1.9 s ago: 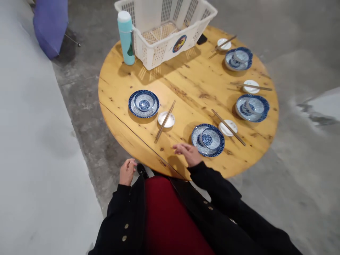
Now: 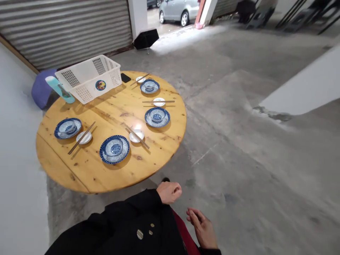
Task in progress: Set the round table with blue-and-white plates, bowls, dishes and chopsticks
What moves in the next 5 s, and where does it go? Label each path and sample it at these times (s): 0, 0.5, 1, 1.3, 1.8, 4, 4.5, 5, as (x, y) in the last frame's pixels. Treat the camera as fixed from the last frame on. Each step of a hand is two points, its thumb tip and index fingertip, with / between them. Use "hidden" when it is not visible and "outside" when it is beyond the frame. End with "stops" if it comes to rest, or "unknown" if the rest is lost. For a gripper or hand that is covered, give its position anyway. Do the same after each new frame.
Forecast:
bunch of wooden chopsticks: (82, 137) (82, 137) (82, 137) (82, 137) (82, 137) (124, 133) (128, 133) (133, 134)
left hand: (181, 192)/(181, 194) (200, 160)/(201, 162) (206, 125)/(207, 127) (218, 109)/(219, 111) (219, 100)/(219, 102) (137, 143)/(137, 145) unknown

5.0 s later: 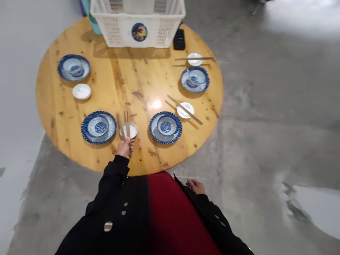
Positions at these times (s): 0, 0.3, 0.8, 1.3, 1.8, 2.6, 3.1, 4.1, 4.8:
bunch of wooden chopsticks: (123, 127) (131, 127) (160, 122) (189, 123) (209, 126) (257, 110) (295, 75) (288, 36) (233, 46)
pair of wooden chopsticks: (185, 110) (185, 110) (184, 107) (197, 121) hidden hidden hidden hidden hidden
left hand: (132, 134)/(133, 141) (139, 135)/(139, 141) (170, 135)/(169, 140) (197, 142)/(190, 143) (225, 147)/(215, 148) (268, 118)/(258, 126) (310, 86)/(291, 99) (281, 62)/(276, 65) (245, 40)/(241, 50)

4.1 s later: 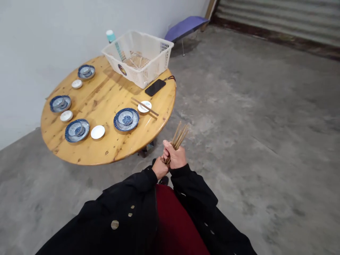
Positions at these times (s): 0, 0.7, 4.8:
bunch of wooden chopsticks: (176, 142) (135, 116) hidden
left hand: (175, 165)/(169, 163) (146, 118)/(148, 124) unknown
right hand: (164, 140)/(167, 150) (156, 115)/(159, 113) unknown

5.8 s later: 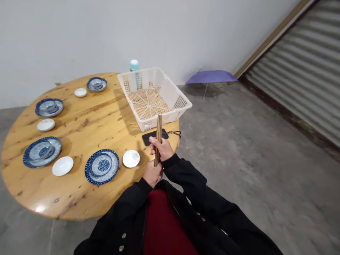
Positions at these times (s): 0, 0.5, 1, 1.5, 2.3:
bunch of wooden chopsticks: (158, 139) (139, 114) (155, 107) (163, 103) (166, 106)
left hand: (166, 160)/(159, 167) (156, 139)/(153, 138) (130, 156)/(126, 159) (134, 148)/(131, 151) (135, 149)/(134, 152)
right hand: (150, 137)/(153, 142) (136, 118)/(141, 124) unknown

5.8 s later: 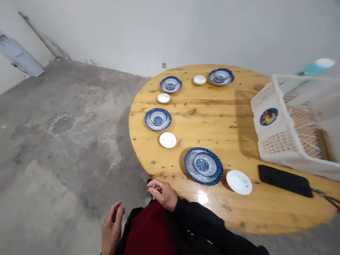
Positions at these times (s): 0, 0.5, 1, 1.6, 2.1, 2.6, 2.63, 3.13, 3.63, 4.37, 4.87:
left hand: (122, 207)/(122, 204) (115, 172)/(117, 172) (83, 149)/(87, 150) (95, 113)/(98, 116) (104, 101)/(106, 104) (109, 81)/(112, 85) (109, 80)/(112, 84) (123, 75)/(126, 79) (139, 60)/(140, 65) (187, 50)/(188, 57) (225, 53)/(221, 56)
right hand: (150, 189)/(148, 189) (136, 163)/(134, 163) (93, 149)/(93, 149) (103, 111)/(103, 111) (109, 98)/(109, 100) (114, 81)/(114, 82) (114, 81)/(114, 82) (124, 75)/(125, 76) (141, 63)/(142, 64) (167, 62)/(168, 63) (168, 64)/(168, 68)

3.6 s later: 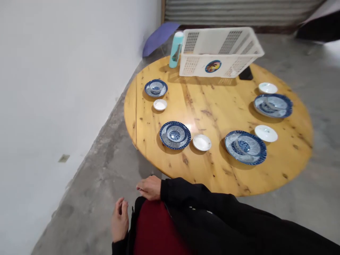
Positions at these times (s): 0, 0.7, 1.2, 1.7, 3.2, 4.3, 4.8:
blue-and-white bowl: (156, 88) (156, 88) (156, 88) (158, 84) (177, 131) (169, 158) (169, 171)
left hand: (125, 201)/(125, 198) (138, 111)/(139, 113) (145, 81)/(145, 85) (153, 82)/(152, 83) (177, 123)/(177, 124) (170, 151)/(172, 154) (171, 167)/(168, 169)
right hand: (141, 193)/(138, 191) (147, 139)/(146, 138) (149, 138)/(149, 140) (154, 135)/(153, 136) (182, 131)/(185, 132) (176, 164)/(177, 158) (175, 181)/(176, 174)

